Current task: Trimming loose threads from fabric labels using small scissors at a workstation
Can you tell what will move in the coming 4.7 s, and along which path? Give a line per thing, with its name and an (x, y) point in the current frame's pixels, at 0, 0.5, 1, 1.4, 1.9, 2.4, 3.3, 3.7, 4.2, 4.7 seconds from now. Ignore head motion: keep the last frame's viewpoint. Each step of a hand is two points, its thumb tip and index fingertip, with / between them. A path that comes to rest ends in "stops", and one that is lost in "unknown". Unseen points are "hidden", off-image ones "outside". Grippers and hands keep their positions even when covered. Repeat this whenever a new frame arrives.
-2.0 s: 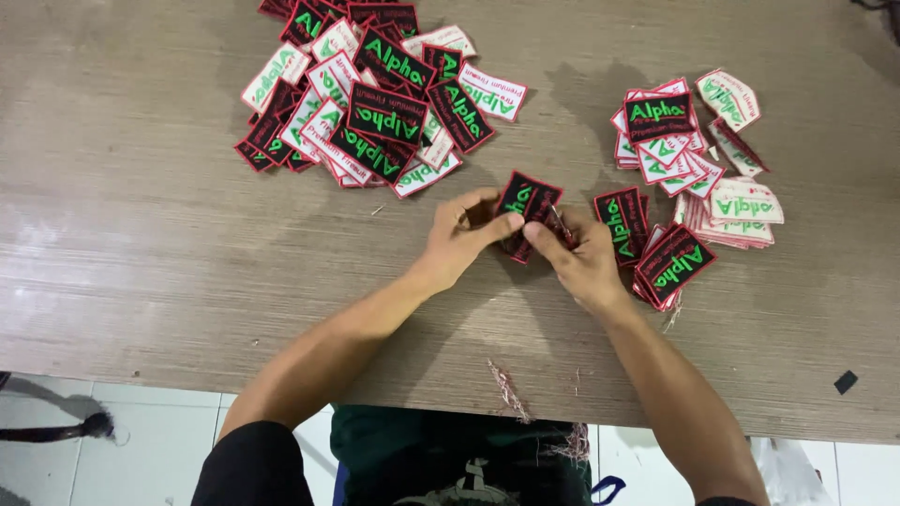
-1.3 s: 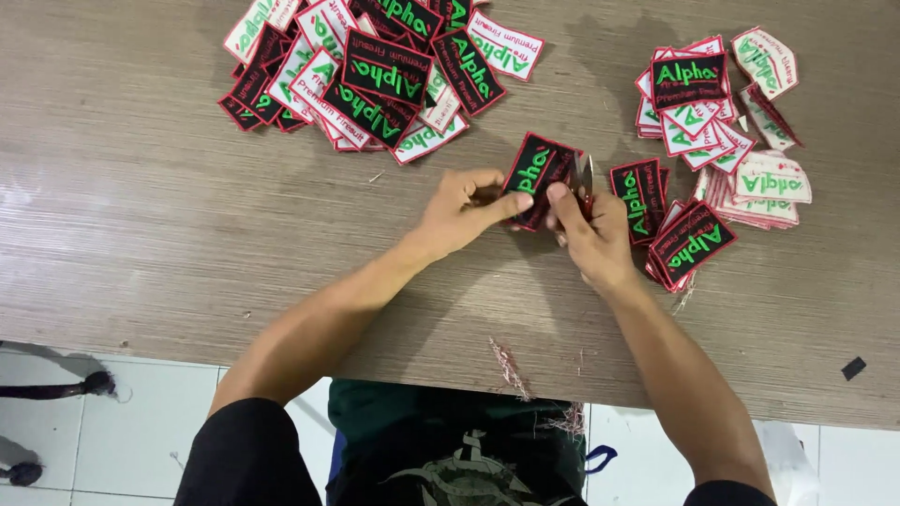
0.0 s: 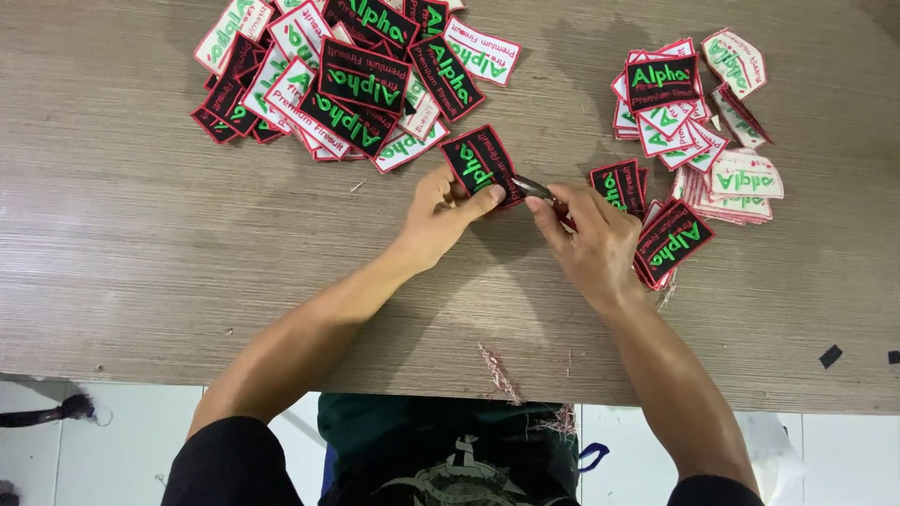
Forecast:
small red-handled thread snips: (546, 198) (559, 189) (550, 203) (543, 209) (553, 215) (558, 211) (556, 214) (557, 216) (553, 215) (541, 220)
left hand: (503, 189)/(494, 177) (500, 182)/(501, 173) (504, 192)/(499, 181) (504, 195)/(500, 181) (509, 203)/(504, 184) (499, 184)/(496, 177) (501, 193)/(499, 181) (503, 196)/(501, 183) (503, 198)/(502, 187) (506, 210)/(502, 199)
right hand: (533, 196)/(551, 192) (549, 190)/(559, 171) (539, 206)/(561, 191) (533, 211)/(553, 198) (533, 218)/(558, 208) (537, 208)/(560, 204) (535, 210)/(562, 207) (536, 210)/(565, 208) (531, 215)/(560, 212) (520, 211)/(524, 199)

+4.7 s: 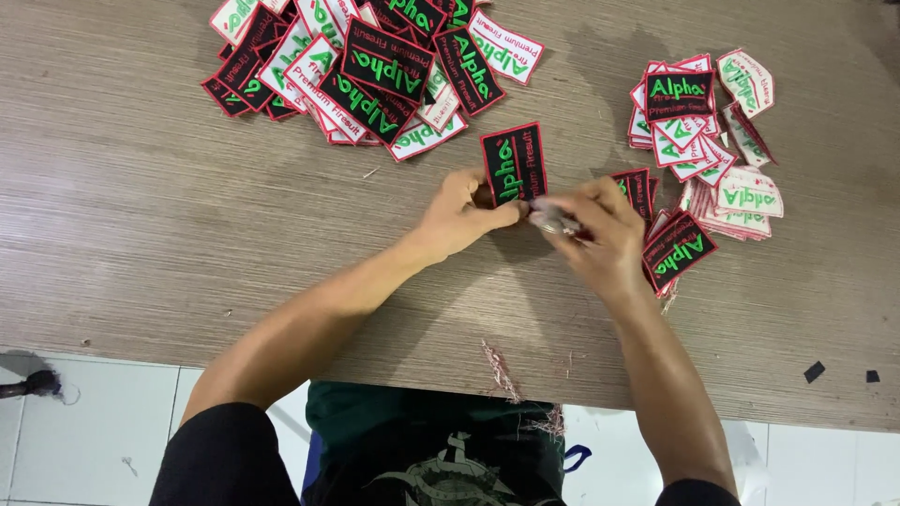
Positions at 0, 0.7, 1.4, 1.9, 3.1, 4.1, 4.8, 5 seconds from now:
black Alpha fabric label with red border: (513, 169) (510, 167) (509, 154) (509, 150) (513, 187) (503, 201) stops
small red-handled thread snips: (557, 221) (577, 205) (565, 199) (574, 205) (584, 195) (579, 213) (585, 219) (593, 215)
left hand: (519, 209)/(516, 198) (528, 202)/(524, 194) (522, 191)/(520, 184) (523, 187)/(520, 181) (521, 174)/(514, 146) (519, 198)/(513, 186) (526, 194)/(524, 186) (523, 190)/(521, 182)
right hand: (536, 210)/(542, 198) (537, 198)/(555, 192) (552, 198)/(558, 183) (555, 199)/(566, 193) (551, 191)/(551, 200) (548, 204)/(552, 200) (555, 201)/(551, 218) (567, 193)/(558, 215)

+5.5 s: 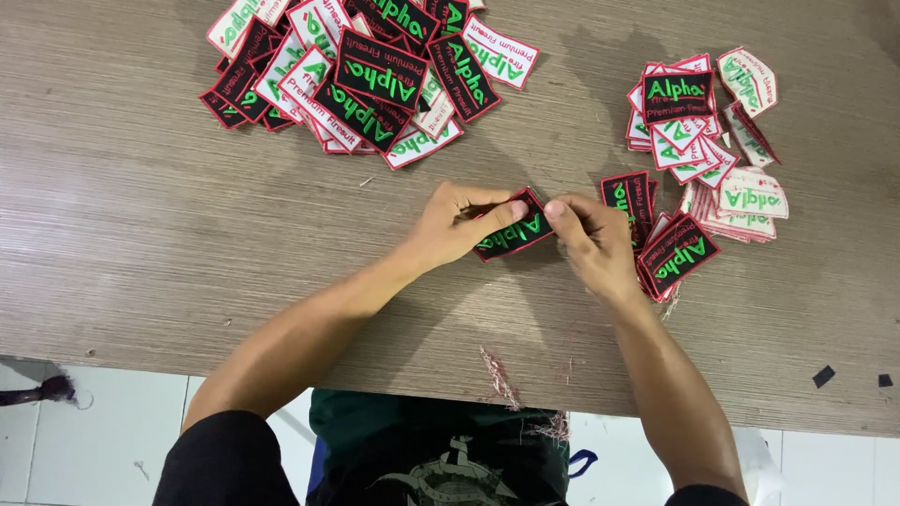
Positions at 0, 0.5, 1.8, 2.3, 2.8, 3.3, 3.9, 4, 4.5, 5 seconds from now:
black Alpha fabric label with red border: (508, 225) (507, 227) (513, 204) (503, 196) (491, 201) (498, 177) (562, 134) (561, 135) (544, 168) (528, 178)
small red-handled thread snips: hidden hidden (573, 211) (588, 184) (611, 202) (579, 179) (605, 176) (599, 181) (602, 186) (586, 190)
left hand: (524, 210)/(522, 202) (525, 214)/(526, 203) (511, 201)/(519, 198) (493, 182)/(503, 173) (500, 150)/(509, 160) (467, 141)/(477, 139) (462, 149)/(509, 164) (464, 150)/(509, 156) (503, 183)/(505, 172) (457, 148)/(477, 144)
right hand: (551, 203)/(545, 230) (554, 198)/(553, 236) (554, 205)/(565, 208) (594, 182)/(579, 203) (600, 179)/(581, 199) (564, 158)/(544, 183) (567, 157)/(568, 167) (558, 163)/(566, 170) (578, 168)/(578, 170) (538, 177)/(552, 151)

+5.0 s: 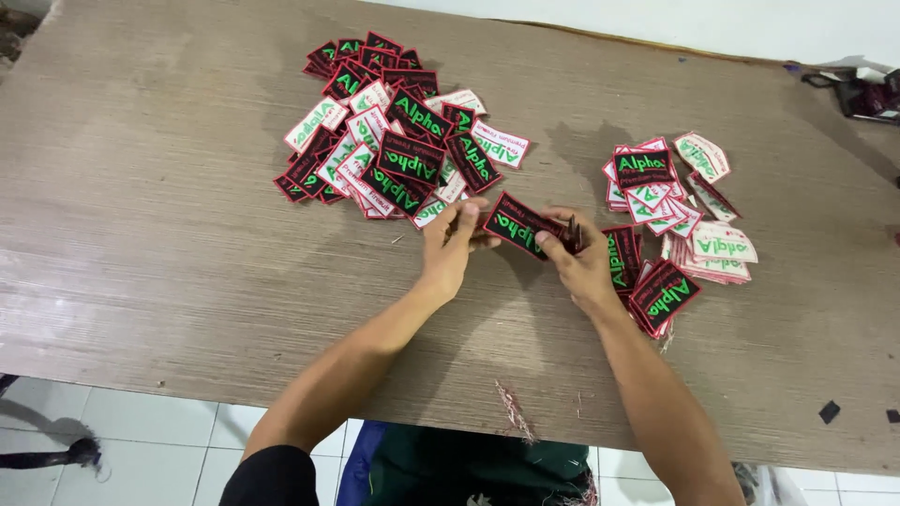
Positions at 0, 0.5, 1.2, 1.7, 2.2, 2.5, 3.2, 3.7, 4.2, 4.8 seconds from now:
black Alpha fabric label with red border: (526, 228) (507, 237) (510, 269) (512, 270) (526, 229) (526, 232) (517, 230) (527, 258) (532, 277) (534, 256)
small red-handled thread snips: (572, 235) (547, 258) (575, 255) (566, 246) (581, 236) (585, 236) (567, 240) hidden hidden (570, 245)
left hand: (470, 207)/(485, 205) (494, 221)/(486, 215) (514, 244)/(515, 240) (517, 244)/(519, 240) (509, 228)/(506, 227) (499, 218)/(507, 226) (507, 229)/(508, 227) (505, 239)/(508, 240) (517, 250)/(522, 253) (467, 204)/(474, 199)
right hand: (534, 226)/(543, 206) (519, 254)/(540, 274) (543, 247)/(544, 258) (534, 251)/(538, 245) (560, 226)/(555, 239) (562, 228)/(559, 244) (545, 229)/(544, 238) (566, 228)/(550, 230) (536, 247)/(531, 248) (548, 243)/(549, 252)

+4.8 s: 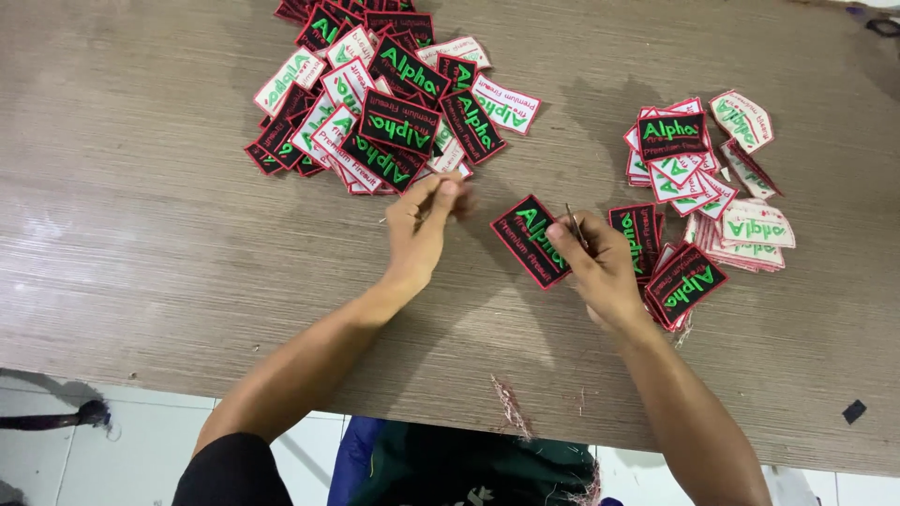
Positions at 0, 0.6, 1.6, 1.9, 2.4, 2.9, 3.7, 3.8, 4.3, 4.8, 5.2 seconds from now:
black Alpha fabric label with red border: (536, 242) (518, 235) (517, 237) (522, 245) (514, 230) (491, 209) (487, 218) (484, 215) (485, 216) (505, 213) (514, 225)
small red-handled thread snips: (578, 231) (560, 241) (566, 246) (569, 240) (574, 229) (564, 236) (554, 232) (559, 235) (552, 243) (561, 251) (556, 226)
left hand: (458, 184)/(467, 177) (508, 238)/(506, 225) (510, 237)/(509, 205) (514, 244)/(515, 219) (456, 196)/(505, 190) (503, 235)/(496, 232) (506, 242)/(500, 226) (507, 241)/(498, 224) (506, 244)/(499, 224) (509, 242)/(506, 231) (505, 242)/(506, 216)
right hand: (553, 227)/(553, 237) (531, 235)/(535, 248) (538, 237)/(554, 236) (530, 248)/(558, 226) (546, 234)/(549, 234) (560, 231)/(555, 224) (537, 233)/(556, 226) (541, 231)/(555, 230) (530, 240)/(553, 234) (533, 245)/(541, 245) (542, 235)/(558, 209)

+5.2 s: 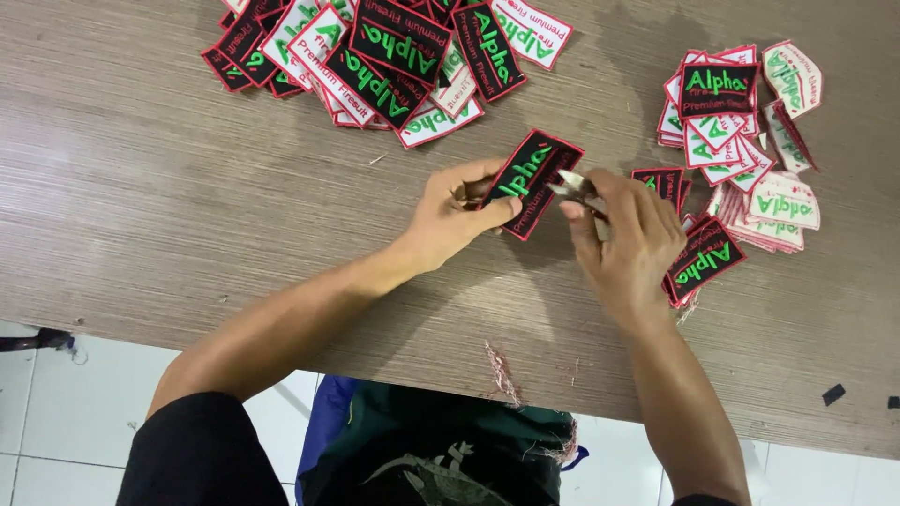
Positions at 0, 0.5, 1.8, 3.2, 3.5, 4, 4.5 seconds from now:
black Alpha fabric label with red border: (532, 184) (526, 182) (529, 180) (543, 162) (540, 164) (537, 167) (544, 170)
left hand: (519, 204)/(523, 172) (522, 203)/(520, 167) (525, 199)/(517, 154) (516, 192)/(522, 175) (519, 188)/(526, 180) (517, 192)/(524, 201) (522, 195)/(522, 200)
right hand: (567, 202)/(588, 172) (560, 200)/(586, 178) (551, 208)/(565, 197) (553, 193)/(584, 183) (549, 193)/(580, 185) (548, 196)/(580, 188) (551, 201)/(582, 189)

